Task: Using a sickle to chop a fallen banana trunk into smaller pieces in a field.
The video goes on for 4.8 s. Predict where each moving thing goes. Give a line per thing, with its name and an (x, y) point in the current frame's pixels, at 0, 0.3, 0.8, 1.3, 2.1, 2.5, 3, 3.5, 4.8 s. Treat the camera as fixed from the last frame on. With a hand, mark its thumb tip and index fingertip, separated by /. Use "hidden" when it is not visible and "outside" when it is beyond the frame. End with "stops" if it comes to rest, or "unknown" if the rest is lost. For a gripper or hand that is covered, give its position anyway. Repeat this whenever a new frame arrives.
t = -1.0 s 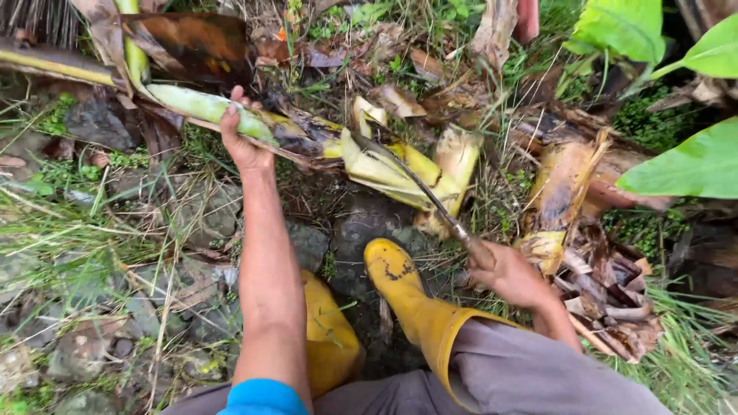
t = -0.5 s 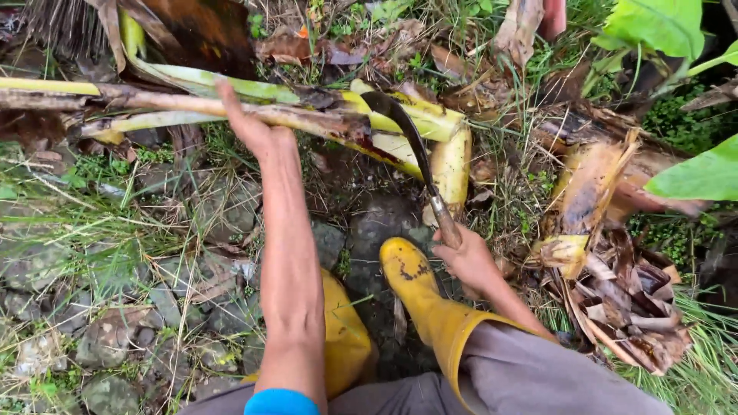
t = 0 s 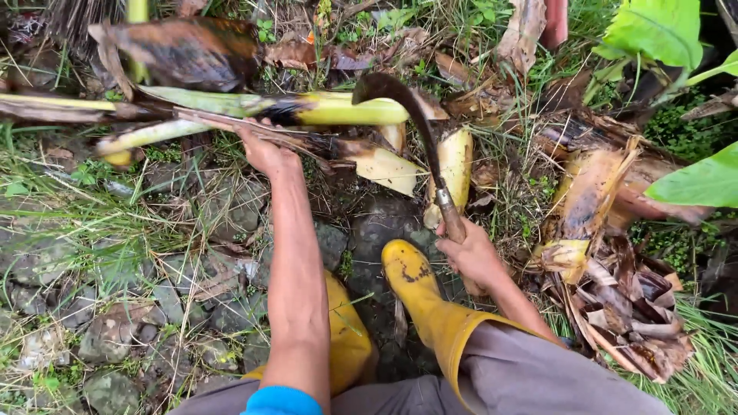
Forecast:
curved sickle with wooden handle: (432, 158) (431, 162) (498, 140) (488, 175) (497, 198) (502, 202) (502, 200) (507, 196) (470, 158)
yellow-brown banana sheath strip: (311, 144) (319, 165) (325, 119) (320, 123) (386, 138) (434, 132) (462, 127) (445, 138) (505, 142)
left hand: (236, 124)/(243, 126) (241, 162)/(253, 155) (234, 148)/(243, 144) (269, 103)/(289, 124) (329, 114)/(350, 132) (388, 108)/(406, 122) (432, 93)/(447, 115) (407, 105)/(427, 123) (236, 119)/(242, 128)
right hand: (440, 244)/(437, 234) (439, 248)/(439, 237) (458, 228)/(461, 219) (467, 259)/(468, 251) (477, 273)/(485, 273) (486, 271)/(493, 274) (481, 279)/(486, 271) (484, 275)/(484, 270) (451, 242)/(452, 233)

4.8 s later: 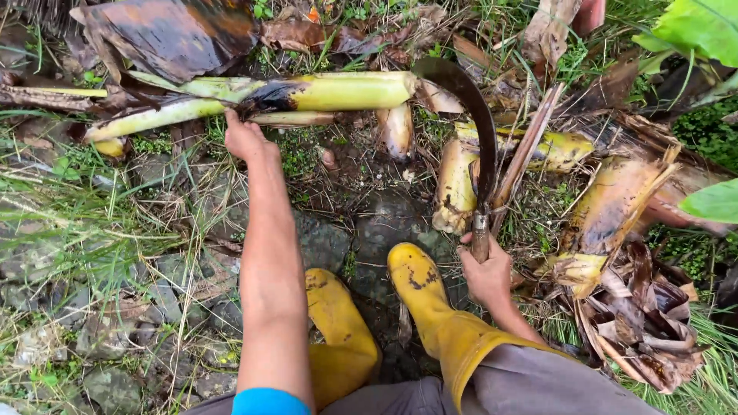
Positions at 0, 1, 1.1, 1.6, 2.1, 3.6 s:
curved sickle with wooden handle: (488, 161) (442, 159) (449, 154) (465, 159) (455, 152) (511, 157)
long green banana trunk with dark patch: (272, 95) (296, 95) (295, 89) (336, 104) (342, 94) (358, 141)
left hand: (231, 110)/(238, 119) (236, 98)/(241, 105) (231, 104)/(238, 103) (287, 115)/(273, 83) (288, 63)/(272, 60) (337, 108)/(337, 115)
right hand: (463, 251)/(465, 242) (440, 250)/(439, 241) (442, 250)/(442, 242) (447, 245)/(449, 238) (448, 244)/(450, 243) (462, 250)/(463, 243)

